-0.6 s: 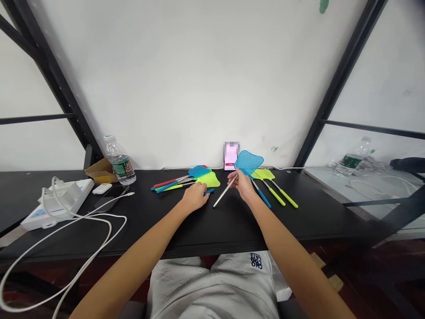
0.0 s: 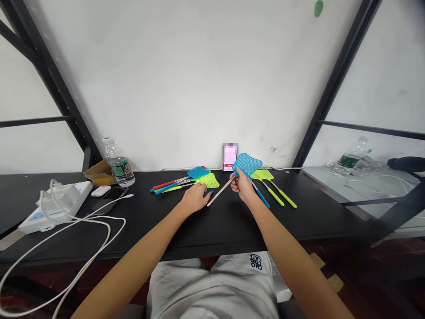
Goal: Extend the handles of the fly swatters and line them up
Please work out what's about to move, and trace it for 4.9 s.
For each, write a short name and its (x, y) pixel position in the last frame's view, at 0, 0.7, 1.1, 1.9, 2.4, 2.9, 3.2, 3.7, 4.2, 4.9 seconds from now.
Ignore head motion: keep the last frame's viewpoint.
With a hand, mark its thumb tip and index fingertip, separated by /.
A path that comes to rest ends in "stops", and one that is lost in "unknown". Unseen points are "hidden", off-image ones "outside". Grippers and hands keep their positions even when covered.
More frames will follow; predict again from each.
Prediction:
blue mesh fly swatter head: (247, 164) (231, 170) (229, 170) (229, 172) (228, 171) (229, 168) (230, 167) (231, 165) stops
telescopic metal swatter rod: (220, 191) (205, 205) (206, 203) (203, 206) (203, 206) (202, 206) (201, 206) (202, 204) stops
left hand: (211, 193)/(206, 194) (221, 188)/(219, 195) (221, 187)/(218, 194) (220, 189)/(219, 195) (221, 187)/(215, 194) (220, 185)/(216, 192) (219, 184)/(216, 192) (219, 185)/(216, 192) (220, 189)/(214, 196) (221, 188)/(217, 195)
right hand: (236, 168)/(233, 177) (219, 180)/(219, 185) (217, 181)/(219, 186) (222, 175)/(224, 181) (223, 173)/(224, 179) (225, 171)/(226, 176) (227, 169)/(226, 175) (229, 168)/(228, 174) (227, 169)/(228, 176) (231, 167)/(232, 175)

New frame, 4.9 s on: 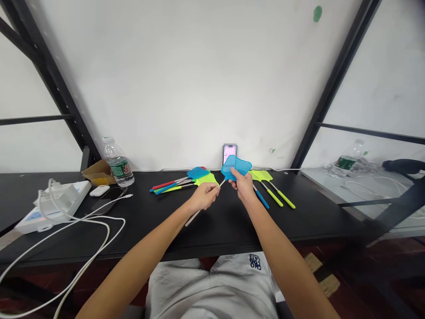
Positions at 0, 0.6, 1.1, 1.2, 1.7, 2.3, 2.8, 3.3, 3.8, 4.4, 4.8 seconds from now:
blue mesh fly swatter head: (236, 167) (239, 172) (232, 183) stops
telescopic metal swatter rod: (205, 203) (204, 201) (203, 207) (204, 207) (203, 207) (218, 192) (217, 192) (216, 191) (215, 189) (218, 187) (217, 193)
left hand: (222, 189)/(217, 195) (216, 189)/(214, 194) (218, 194)/(214, 201) (218, 194)/(214, 202) (218, 191)/(215, 199) (220, 195)/(220, 201) (218, 196)/(219, 201) (218, 195)/(218, 200) (216, 191)/(217, 197) (218, 188)/(216, 197) (218, 199)/(215, 202)
right hand: (231, 168)/(232, 175) (234, 173)/(239, 178) (230, 187)/(240, 185) (232, 184)/(242, 183) (215, 183)/(218, 194) (232, 173)/(230, 183) (225, 179)/(225, 186) (222, 181)/(223, 188) (217, 181)/(221, 187) (220, 178)/(226, 184) (221, 185)/(225, 187)

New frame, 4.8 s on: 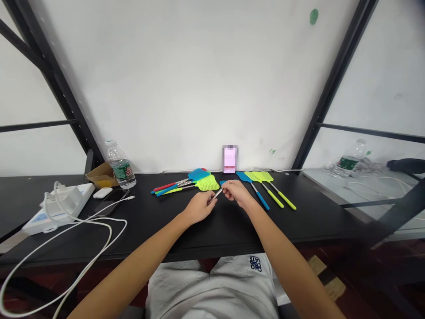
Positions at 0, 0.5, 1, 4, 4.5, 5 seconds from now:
telescopic metal swatter rod: (217, 194) (218, 203) (218, 203) (232, 181) (225, 182) (207, 174)
right hand: (221, 187)/(225, 189) (222, 197)/(225, 200) (221, 196)/(224, 201) (242, 168)/(236, 176) (229, 175)/(223, 181) (204, 174)/(206, 184)

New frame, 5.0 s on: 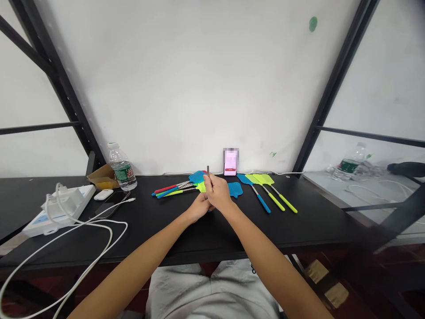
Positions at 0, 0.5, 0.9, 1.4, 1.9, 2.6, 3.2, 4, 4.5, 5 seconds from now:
blue mesh fly swatter head: (234, 189) (234, 189) (234, 189) (229, 189) (230, 193) (239, 167) (237, 169) (230, 171) (230, 170) (234, 168)
telescopic metal swatter rod: (209, 176) (210, 177) (213, 175) (207, 179) (208, 185) (218, 190) (218, 189) (214, 193) (213, 193) (216, 190)
blue swatter handle grip: (211, 197) (207, 198) (209, 194) (199, 206) (198, 212) (196, 217) (197, 218) (195, 220) (195, 220) (199, 215)
left hand: (216, 200)/(212, 206) (218, 200)/(212, 206) (215, 191)/(211, 198) (209, 187)/(207, 190) (211, 189)/(209, 192) (218, 196)/(213, 202) (216, 194)/(213, 201) stops
right hand: (205, 177)/(208, 186) (206, 179)/(209, 188) (220, 175)/(214, 182) (226, 191)/(242, 185) (225, 197)/(239, 187) (238, 167)/(237, 175) (234, 169)/(232, 177) (222, 177)/(224, 184) (220, 178)/(221, 184) (220, 177)/(219, 184)

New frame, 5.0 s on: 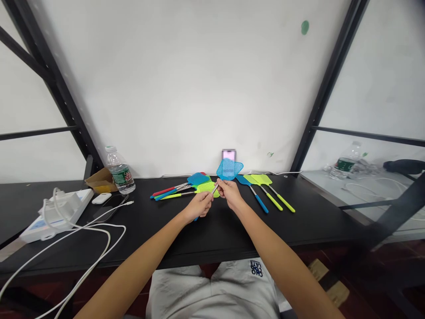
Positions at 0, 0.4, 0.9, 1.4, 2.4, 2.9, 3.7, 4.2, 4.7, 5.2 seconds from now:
blue mesh fly swatter head: (229, 169) (240, 166) (240, 164) (239, 164) (242, 163) (241, 160) (253, 161) (255, 170) (253, 172) (238, 173)
telescopic metal swatter rod: (214, 191) (220, 187) (219, 187) (219, 186) (219, 187) (219, 186) (221, 185) (223, 186) (222, 186) (214, 188)
blue swatter handle grip: (197, 217) (197, 215) (195, 215) (195, 216) (195, 213) (196, 212) (198, 201) (197, 198) stops
left hand: (215, 193)/(212, 200) (217, 195)/(211, 202) (214, 195)/(208, 203) (215, 195)/(209, 203) (211, 196)/(207, 204) (211, 194)/(207, 204) (210, 197)/(206, 203) (206, 197)/(201, 200) stops
right hand: (217, 178)/(217, 185) (224, 173)/(225, 180) (224, 174)/(223, 180) (216, 183)/(218, 187) (220, 179)/(221, 185) (218, 180)/(223, 185) (227, 173)/(225, 181) (246, 169)/(243, 176) unknown

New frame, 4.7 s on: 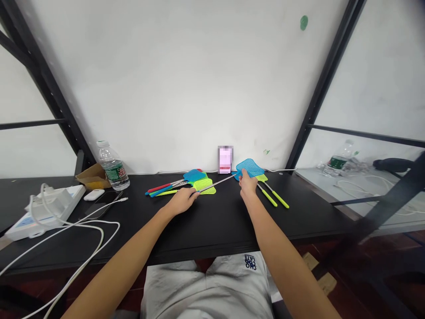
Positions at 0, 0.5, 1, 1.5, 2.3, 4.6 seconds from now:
blue mesh fly swatter head: (249, 168) (233, 170) (231, 173) (229, 173) (240, 148) (266, 175)
telescopic metal swatter rod: (217, 183) (210, 184) (208, 185) (208, 186) (222, 172) hidden
blue swatter handle grip: (193, 195) (193, 194) (194, 194) (194, 194) (208, 189) (285, 199)
left hand: (200, 193)/(195, 200) (201, 191)/(197, 198) (201, 191)/(196, 198) (202, 190)/(196, 199) (208, 194)/(206, 199) unknown

